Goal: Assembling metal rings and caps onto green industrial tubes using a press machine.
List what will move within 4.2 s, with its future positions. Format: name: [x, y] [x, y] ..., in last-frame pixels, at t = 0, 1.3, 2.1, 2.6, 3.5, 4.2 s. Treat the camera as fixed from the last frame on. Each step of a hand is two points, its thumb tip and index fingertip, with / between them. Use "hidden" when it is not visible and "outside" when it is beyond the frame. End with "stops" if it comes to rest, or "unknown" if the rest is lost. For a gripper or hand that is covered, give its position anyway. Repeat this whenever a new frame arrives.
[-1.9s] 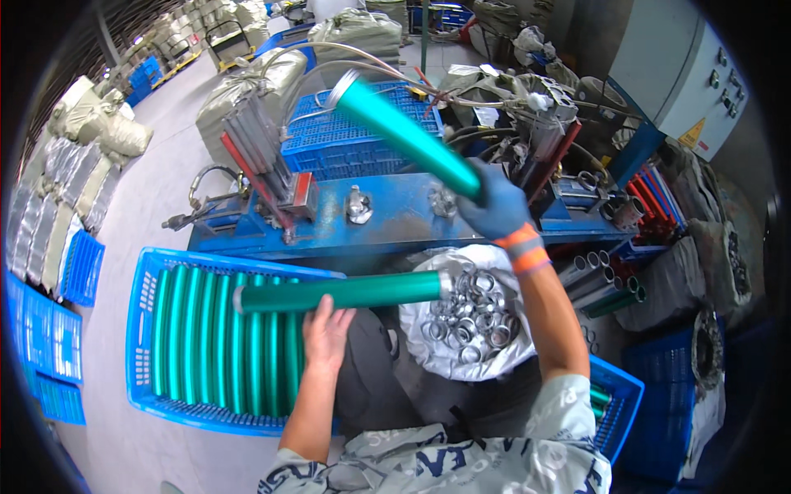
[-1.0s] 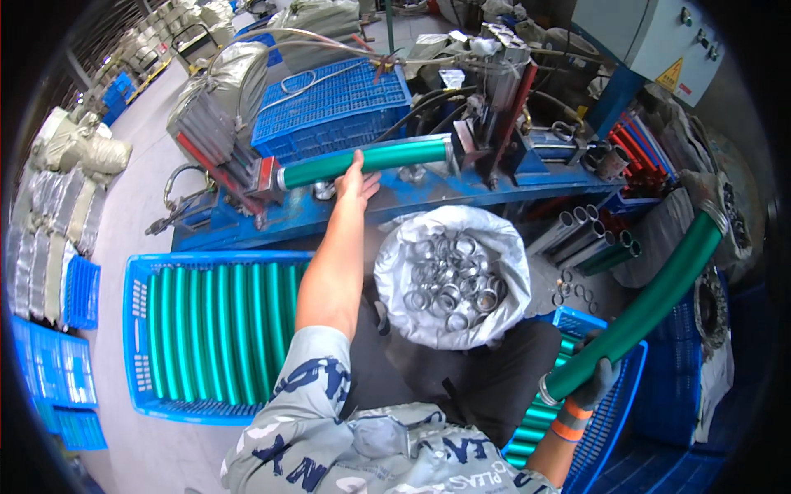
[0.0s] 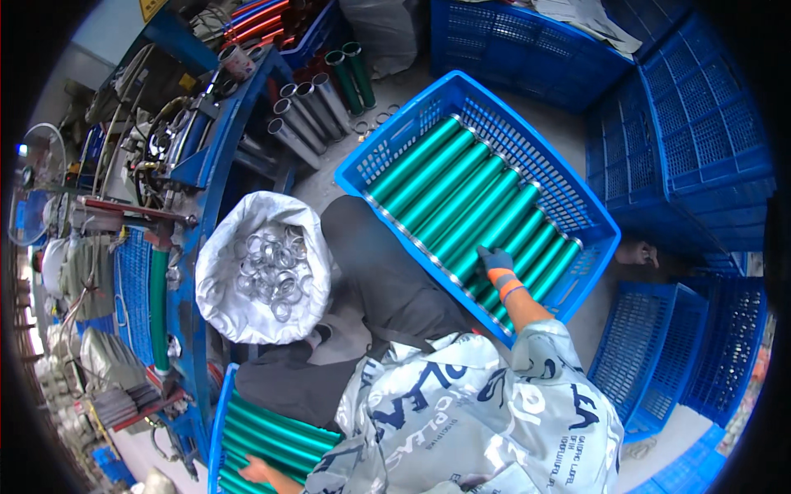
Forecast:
green metal tube: hidden [257, 379] [260, 378] [257, 386] [266, 392] [276, 392]
left hand: [240, 446]/[238, 464] [269, 406]/[242, 394] [278, 405]/[246, 393] [278, 414]/[248, 406] [287, 413]/[256, 407] [285, 419]/[260, 403]
right hand: [478, 251]/[484, 260] [288, 263]/[279, 267] [271, 254]/[260, 254] [297, 286]/[284, 265] [291, 298]/[282, 294] [290, 331]/[254, 303]

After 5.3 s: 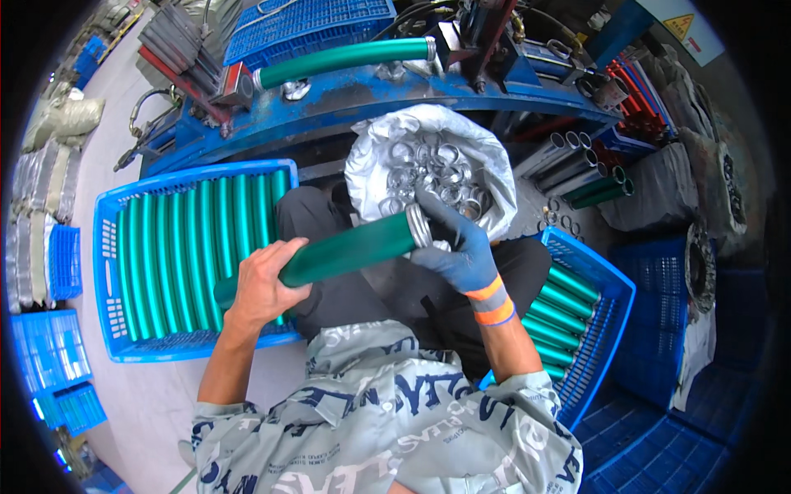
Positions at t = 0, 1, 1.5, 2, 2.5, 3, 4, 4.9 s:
green metal tube: [344, 57] [344, 57] [344, 57] [344, 57] [344, 57] [344, 57] [344, 66] [608, 195]
green metal tube: [331, 256] [290, 238] [310, 232] [304, 238] [302, 233] [281, 181] [244, 208] [344, 71]
silver threaded ring: [418, 227] [163, 233] [183, 249] [166, 250] [181, 248] [190, 227] [155, 257] [239, 96]
silver threaded ring: hidden [445, 214] [440, 227] [430, 231] [412, 223] [367, 145] [345, 164] [441, 68]
left hand: [305, 279]/[305, 241] [246, 240]/[263, 217] [256, 238]/[277, 221] [270, 241]/[284, 224] [272, 237]/[286, 221] [242, 206]/[265, 195] [239, 225]/[250, 213] [313, 80]/[322, 79]
right hand: [412, 264]/[419, 199] [468, 221]/[446, 204] [452, 237]/[440, 207] [424, 254]/[431, 202] [415, 246]/[416, 200] [416, 134]/[417, 112] [375, 79]/[379, 41] [535, 240]/[541, 221]

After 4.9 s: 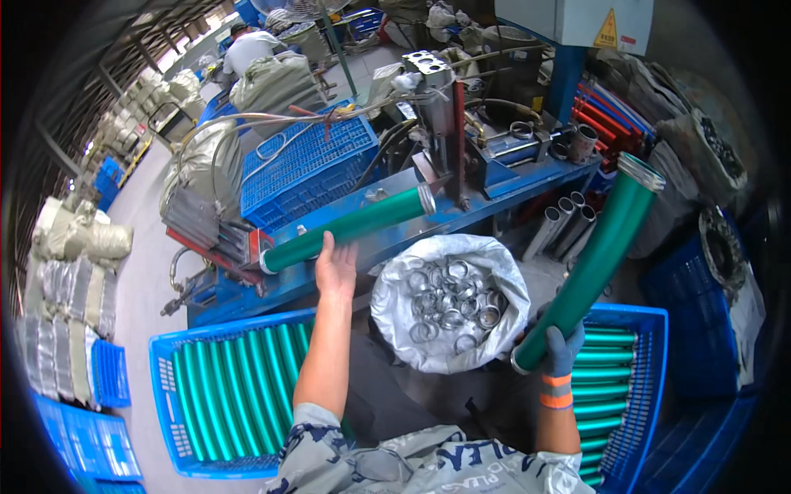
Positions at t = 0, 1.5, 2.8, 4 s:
green metal tube: [598, 266] [593, 297] [624, 388] [573, 458]
green metal tube: [346, 228] [343, 213] stops
silver threaded ring: [265, 262] [270, 248] [275, 245] [275, 245]
silver threaded ring: [426, 199] [414, 182] stops
left hand: [324, 235]/[331, 228] [331, 205]/[337, 214] [338, 314]/[334, 310] [330, 312]/[326, 308]
right hand: [546, 330]/[551, 308] [560, 353]/[561, 321] [620, 393]/[613, 390] [559, 440]/[564, 441]

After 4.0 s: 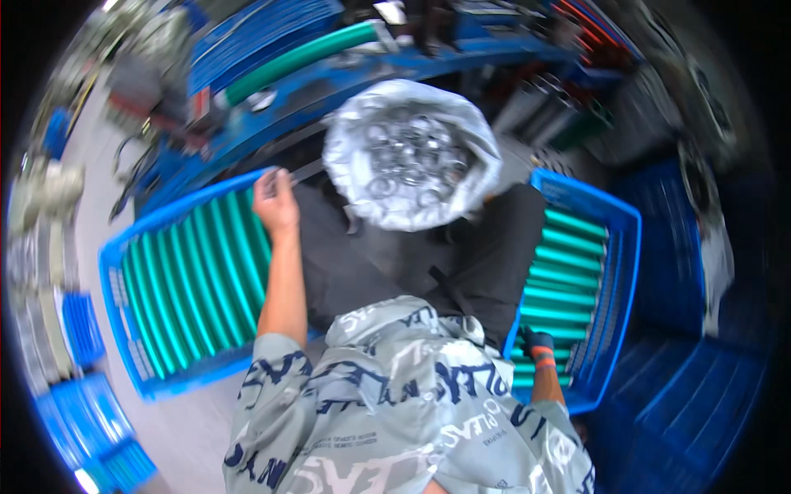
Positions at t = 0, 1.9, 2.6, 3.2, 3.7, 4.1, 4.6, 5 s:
green metal tube: hidden hidden [297, 226] [313, 242] [315, 240] [237, 202] [301, 235] [306, 228]
silver threaded ring: hidden hidden [416, 182] [424, 195] [415, 194] [170, 120] [186, 251] [185, 271]
left hand: [280, 173]/[276, 170] [247, 251]/[213, 262] [291, 246]/[275, 204] [303, 265]/[309, 217] [313, 261]/[317, 216] [290, 224]/[268, 201] [251, 237]/[276, 221] [259, 238]/[274, 224]
right hand: [523, 332]/[528, 334] [454, 194]/[454, 176] [440, 195]/[420, 175] [430, 228]/[423, 168] [424, 211]/[414, 174] [435, 199]/[437, 184] [441, 184]/[434, 190] [423, 209]/[418, 176]

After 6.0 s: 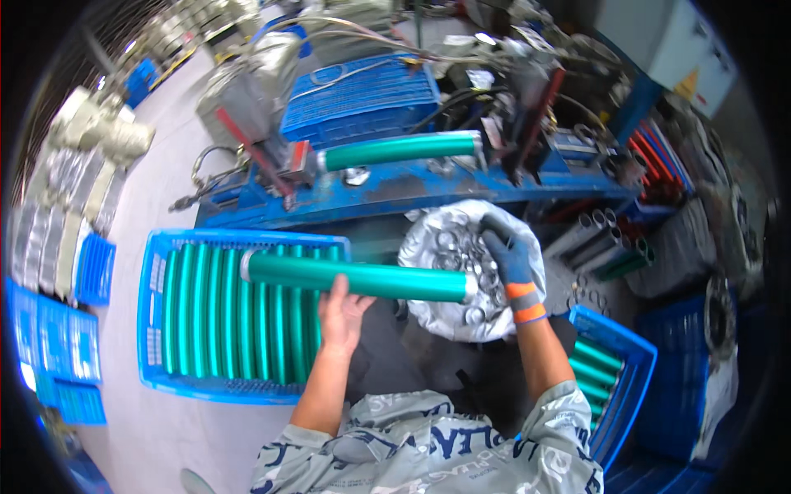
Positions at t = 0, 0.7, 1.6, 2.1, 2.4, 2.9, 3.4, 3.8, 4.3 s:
green metal tube: [399, 148] [380, 132] [667, 297] [647, 309] [642, 399] [514, 472] hidden hidden hidden
green metal tube: [358, 279] [341, 238] [396, 150] stops
green metal tube: hidden hidden hidden hidden hidden hidden hidden [258, 314] [332, 293]
silver threaded ring: [321, 161] [311, 125] [736, 207] [707, 213] [720, 364] [563, 478] hidden hidden hidden
silver threaded ring: [477, 142] hidden [557, 369] [548, 384] [568, 419] [467, 464] hidden hidden hidden
silver threaded ring: [246, 266] [265, 215] [314, 160] [315, 160] stops
silver threaded ring: [471, 289] [455, 274] [476, 141] stops
left hand: [339, 276]/[350, 267] [404, 250]/[394, 242] [390, 144]/[391, 152] [389, 143]/[393, 155] [387, 143]/[392, 157] [301, 195]/[299, 192] [246, 280]/[225, 283] [279, 306]/[252, 302] [326, 324]/[310, 290]
right hand: [482, 238]/[482, 218] [444, 158]/[447, 125] [619, 360]/[616, 310] [611, 363]/[608, 334] [623, 408]/[622, 401] [507, 465]/[497, 478] [532, 430]/[532, 434] [453, 306]/[460, 292] [465, 289]/[460, 285]

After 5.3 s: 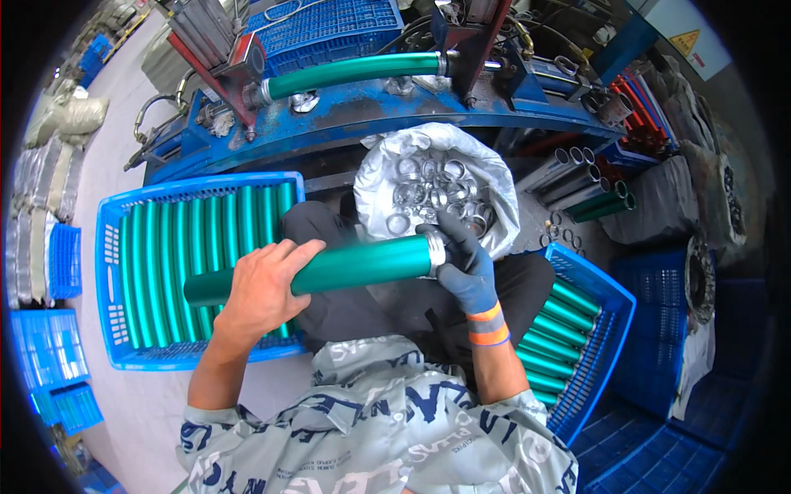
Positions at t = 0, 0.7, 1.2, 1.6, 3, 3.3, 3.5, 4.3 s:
green metal tube: [353, 69] [353, 69] [353, 69] [353, 69] [353, 69] [353, 69] [352, 71] [673, 143]
green metal tube: [324, 269] [322, 234] [304, 249] [300, 254] [299, 247] [301, 228] [286, 216] [353, 76]
silver threaded ring: [441, 63] [441, 63] [441, 63] [441, 63] [441, 63] [441, 63] [442, 65] [543, 245]
silver threaded ring: [435, 252] [376, 181] [190, 254] [171, 260] [176, 260] [196, 261] [187, 254] [255, 100]
silver threaded ring: hidden hidden [430, 247] [421, 247] [412, 232] [393, 204] [379, 186] [452, 68]
left hand: [298, 286]/[316, 242] [309, 276]/[297, 232] [264, 247]/[284, 234] [264, 253]/[277, 237] [268, 250]/[283, 232] [252, 238]/[279, 221] [244, 233]/[269, 217] [354, 65]/[355, 77]
right hand: [435, 276]/[441, 216] [408, 225]/[407, 212] [424, 271]/[438, 220] [425, 266]/[428, 218] [406, 254]/[412, 207] [419, 165]/[429, 130] [386, 97]/[393, 60] [591, 224]/[605, 188]

